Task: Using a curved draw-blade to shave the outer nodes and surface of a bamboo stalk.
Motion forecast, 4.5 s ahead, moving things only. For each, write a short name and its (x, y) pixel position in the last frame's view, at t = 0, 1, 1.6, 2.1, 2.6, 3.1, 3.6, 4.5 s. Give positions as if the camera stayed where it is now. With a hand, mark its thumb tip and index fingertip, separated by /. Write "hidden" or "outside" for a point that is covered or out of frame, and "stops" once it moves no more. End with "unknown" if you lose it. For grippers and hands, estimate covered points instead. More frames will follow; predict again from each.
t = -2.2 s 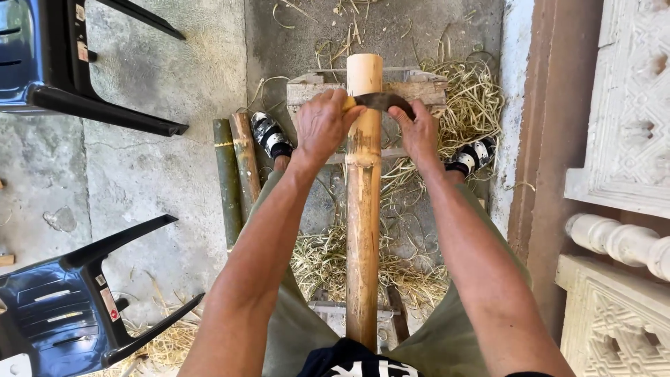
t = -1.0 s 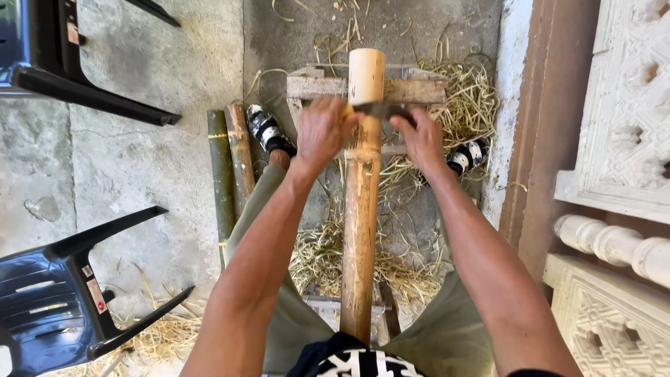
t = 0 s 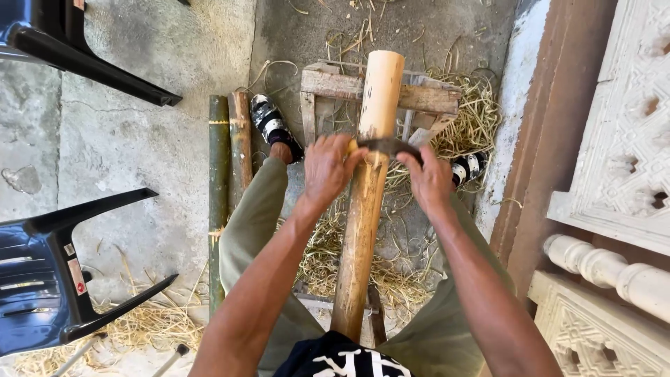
curved blade with wooden handle: (379, 146) (381, 112) (378, 122) (381, 107) (378, 104) (374, 131) (378, 148) (371, 138)
left hand: (366, 153)/(348, 150) (370, 119)/(356, 115) (366, 128)/(354, 128) (369, 114)/(359, 110) (370, 111)/(361, 106) (364, 135)/(357, 134) (367, 154)/(356, 161) (357, 144)/(352, 151)
right hand: (400, 155)/(406, 159) (407, 121)/(415, 126) (403, 130)/(413, 128) (408, 116)/(423, 125) (404, 116)/(414, 123) (402, 145)/(408, 149) (402, 165)/(407, 167) (397, 144)/(406, 152)

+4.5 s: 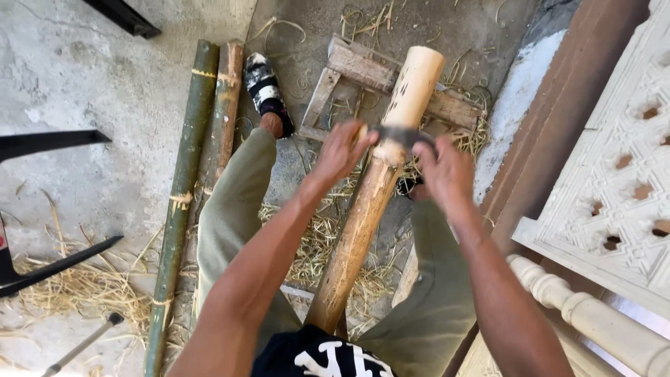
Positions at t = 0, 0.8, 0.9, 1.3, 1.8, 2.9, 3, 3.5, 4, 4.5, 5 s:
curved blade with wooden handle: (390, 134) (419, 96) (414, 108) (395, 144) (378, 168) (374, 182) (383, 156) (364, 221) (384, 166) (380, 200) (361, 214)
left hand: (375, 136)/(365, 143) (415, 100)/(395, 88) (408, 113)/(389, 105) (386, 151)/(365, 148) (367, 175)/(349, 169) (366, 191)/(350, 179) (378, 168)/(363, 157) (359, 233)/(341, 221) (378, 177)/(360, 166) (373, 211)/(360, 200) (350, 219)/(334, 214)
right hand: (419, 145)/(424, 155) (437, 113)/(442, 125) (437, 128)/(435, 126) (414, 157)/(414, 163) (403, 179)/(406, 184) (393, 189)/(394, 192) (399, 166)/(401, 168) (382, 226)/(382, 231) (398, 177)/(398, 176) (389, 209)/(396, 208) (378, 225)/(377, 228)

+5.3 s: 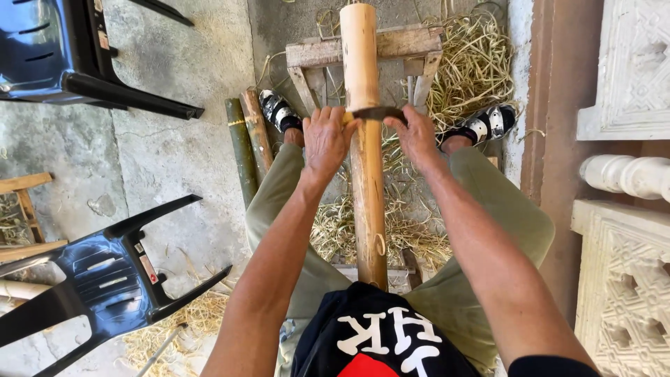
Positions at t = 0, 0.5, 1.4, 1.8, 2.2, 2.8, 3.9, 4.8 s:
curved blade with wooden handle: (367, 113) (375, 232) (375, 142) (374, 254) (371, 113) (379, 251) (373, 237) (368, 169)
left hand: (360, 120)/(342, 119) (366, 241)/(352, 232) (364, 151)/(349, 143) (363, 264)/(353, 251) (363, 122)/(348, 115) (365, 259)/(355, 243) (360, 245)/(351, 232) (359, 178)/(350, 171)
right hand: (383, 121)/(390, 121) (394, 234)/(394, 239) (393, 147)/(407, 151) (396, 259)/(406, 265) (390, 119)/(401, 120) (400, 256)/(416, 259) (393, 244)/(405, 250) (389, 175)/(405, 176)

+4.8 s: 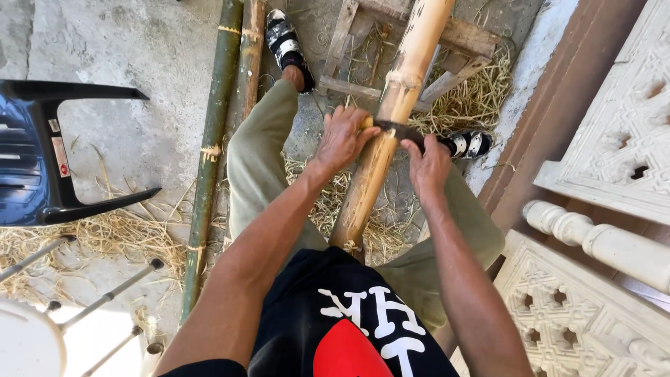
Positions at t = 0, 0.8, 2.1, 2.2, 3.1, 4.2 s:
curved blade with wooden handle: (387, 127) (402, 80) (384, 120) (374, 150) (388, 97) (292, 180)
left hand: (379, 131)/(368, 123) (394, 84)/(381, 79) (374, 124)/(364, 114) (364, 156)/(355, 142) (378, 94)/(369, 90) (282, 211)/(270, 204)
right hand: (404, 140)/(415, 148) (420, 91)/(430, 99) (403, 136)/(417, 149) (392, 167)/(406, 180) (405, 111)/(420, 121) (381, 233)/(403, 220)

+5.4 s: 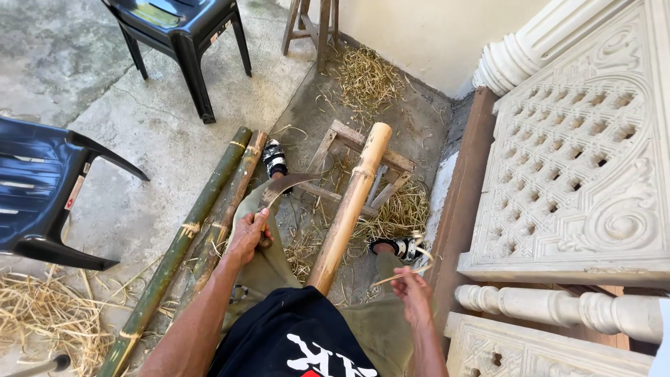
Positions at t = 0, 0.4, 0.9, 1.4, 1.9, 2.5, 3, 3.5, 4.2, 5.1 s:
curved blade with wooden handle: (275, 190) (284, 177) (308, 184) (303, 183) (294, 190) (357, 172) (363, 170) (353, 180) (363, 170) (367, 169)
left hand: (266, 211)/(266, 222) (274, 199)/(276, 210) (304, 208)/(296, 213) (300, 206)/(291, 215) (289, 212)/(291, 217) (350, 187)/(349, 199) (355, 180)/(351, 191) (348, 192)/(344, 201) (358, 184)/(352, 189) (360, 183)/(356, 188)
right hand: (406, 268)/(396, 270) (353, 262)/(363, 264) (328, 243)/(348, 247) (332, 250)/(346, 248) (329, 252)/(353, 255) (366, 161)/(365, 161) (361, 147)/(363, 159) (353, 160)/(357, 175) (363, 147)/(368, 161) (367, 147)/(371, 161)

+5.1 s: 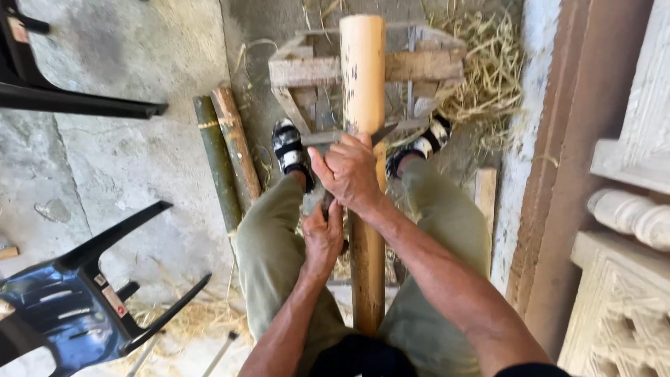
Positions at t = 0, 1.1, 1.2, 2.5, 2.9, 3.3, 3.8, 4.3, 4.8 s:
curved blade with wooden handle: (336, 178) (333, 199) (327, 217) (351, 186) (331, 216) (344, 188) (349, 186) (337, 194) (313, 227)
left hand: (338, 200)/(338, 204) (334, 229)/(336, 236) (327, 242)/(331, 253) (351, 208)/(345, 220) (326, 242)/(330, 254) (346, 208)/(341, 215) (346, 209)/(341, 223) (335, 220)/(330, 236) (319, 250)/(312, 254)
right hand: (310, 152)/(333, 172) (305, 181)/(325, 198) (300, 194)/(319, 204) (338, 146)/(352, 170) (311, 190)/(331, 209) (333, 143)/(349, 171) (336, 145)/(351, 174) (326, 152)/(337, 180) (305, 189)/(321, 215)

